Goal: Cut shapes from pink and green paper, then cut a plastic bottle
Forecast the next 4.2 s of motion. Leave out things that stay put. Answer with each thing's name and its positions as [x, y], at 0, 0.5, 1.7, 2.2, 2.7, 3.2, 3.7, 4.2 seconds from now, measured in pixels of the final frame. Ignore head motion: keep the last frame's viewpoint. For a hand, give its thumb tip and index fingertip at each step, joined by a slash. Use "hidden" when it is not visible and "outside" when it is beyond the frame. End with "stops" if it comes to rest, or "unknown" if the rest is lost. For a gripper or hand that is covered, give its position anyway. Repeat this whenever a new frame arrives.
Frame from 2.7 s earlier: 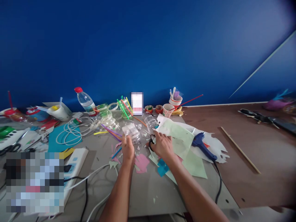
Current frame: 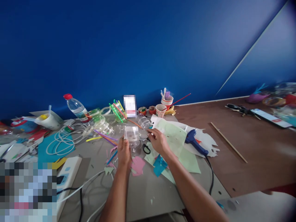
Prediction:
clear plastic bottle section: [133, 136] [138, 136] [134, 136] [134, 135] [135, 134] [138, 133] [139, 137] [140, 135]
right hand: [149, 134]/[144, 132] [148, 133]/[144, 134] [151, 130]/[148, 131] [144, 136]/[141, 133] [137, 143]/[140, 130] [149, 135]/[142, 137] [149, 133]/[144, 135] [150, 136]/[148, 125]

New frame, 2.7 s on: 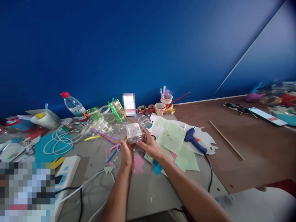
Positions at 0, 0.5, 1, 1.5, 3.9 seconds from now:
clear plastic bottle section: [134, 133] [138, 132] [138, 136] [140, 134] [125, 132]
black-handled scissors: [146, 145] [146, 145] [146, 145] [146, 145] [147, 139]
left hand: [121, 137]/[133, 134] [120, 136]/[127, 135] [124, 138]/[129, 135] [128, 138]/[133, 136] [114, 140]/[125, 129]
right hand: [137, 142]/[140, 129] [149, 133]/[141, 136] [149, 132]/[143, 133] [150, 135]/[148, 123] [149, 141]/[148, 139]

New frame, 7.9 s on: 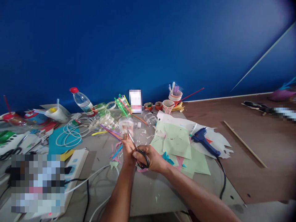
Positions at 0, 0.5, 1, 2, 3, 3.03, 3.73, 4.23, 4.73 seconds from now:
clear plastic bottle section: [132, 130] [138, 130] [133, 130] [136, 140] [138, 146] [138, 145] [135, 146] [135, 145] hidden
black-handled scissors: [138, 153] [140, 147] [151, 143] [151, 147] [150, 147] [151, 145] [152, 149] [150, 148] [149, 145]
right hand: [131, 155]/[138, 161] [134, 149]/[137, 151] [152, 142]/[144, 149] [152, 146]/[146, 155] [150, 144]/[147, 152] [151, 143]/[147, 152] [153, 148]/[149, 157] [148, 147]/[147, 155] [144, 146]/[147, 153]

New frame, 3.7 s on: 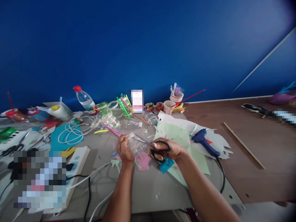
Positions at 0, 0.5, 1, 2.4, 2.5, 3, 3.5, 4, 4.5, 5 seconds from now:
black-handled scissors: [154, 147] [152, 147] [152, 143] [154, 147] [154, 148] [153, 147] [153, 147] [155, 139] [151, 147] [151, 147]
right hand: [154, 146]/[150, 155] [149, 146]/[148, 153] [146, 144]/[149, 151] [153, 145]/[151, 155] [153, 146]/[151, 155] [149, 150]/[151, 155] [144, 153]/[154, 156] [152, 141]/[148, 148] [146, 148]/[147, 155] [142, 150]/[149, 156]

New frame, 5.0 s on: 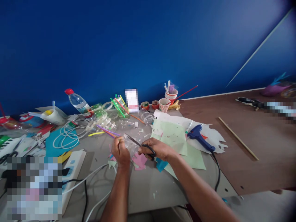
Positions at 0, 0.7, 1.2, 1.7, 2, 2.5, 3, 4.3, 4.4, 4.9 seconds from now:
clear plastic bottle section: [131, 146] [130, 145] [132, 143] [133, 141] [138, 139] [143, 138] [142, 135] [157, 143] [157, 142] [153, 143]
black-handled scissors: [142, 147] [142, 147] [148, 139] [153, 141] [152, 145] stops
left hand: [121, 141]/[124, 139] [122, 141]/[125, 139] [121, 139]/[124, 139] [121, 138]/[124, 137] [129, 137]/[130, 135] [141, 141]/[144, 139] [144, 140]/[146, 140] [135, 138]/[144, 143] [140, 140]/[147, 141] [146, 141]/[149, 141]
right hand: [136, 151]/[144, 156] [132, 151]/[144, 154] [141, 141]/[146, 140] [152, 145]/[153, 130] [153, 134]/[148, 129] [147, 134]/[142, 133] [150, 133]/[148, 135] [165, 122]/[166, 122] [164, 123]/[164, 122] [158, 125]/[159, 127]

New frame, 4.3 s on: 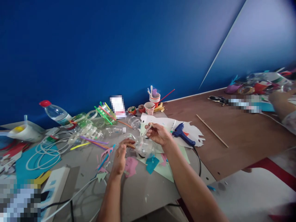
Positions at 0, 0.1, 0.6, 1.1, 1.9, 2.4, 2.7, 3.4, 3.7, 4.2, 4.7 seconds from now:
clear plastic bottle section: [144, 147] [145, 146] [141, 147] [135, 145] [121, 141] [120, 141] [120, 142] [124, 142] [126, 143] [120, 145] [120, 145]
left hand: [122, 145]/[133, 149] [127, 146]/[135, 146] [135, 146]/[137, 146] [124, 148]/[126, 147] [113, 142]/[112, 141] [111, 143]/[109, 141] [115, 144]/[114, 140] [132, 145]/[131, 141] [133, 145]/[129, 138] [111, 146]/[112, 141] [127, 148]/[117, 138]
right hand: [151, 126]/[151, 125] [149, 126]/[150, 126] [144, 129]/[145, 130] [159, 120]/[160, 120] [144, 132]/[142, 131] [145, 129]/[144, 124] [144, 132]/[144, 130] [137, 134]/[136, 135] [133, 138]/[133, 134] [145, 131]/[143, 126] [129, 152]/[127, 152]

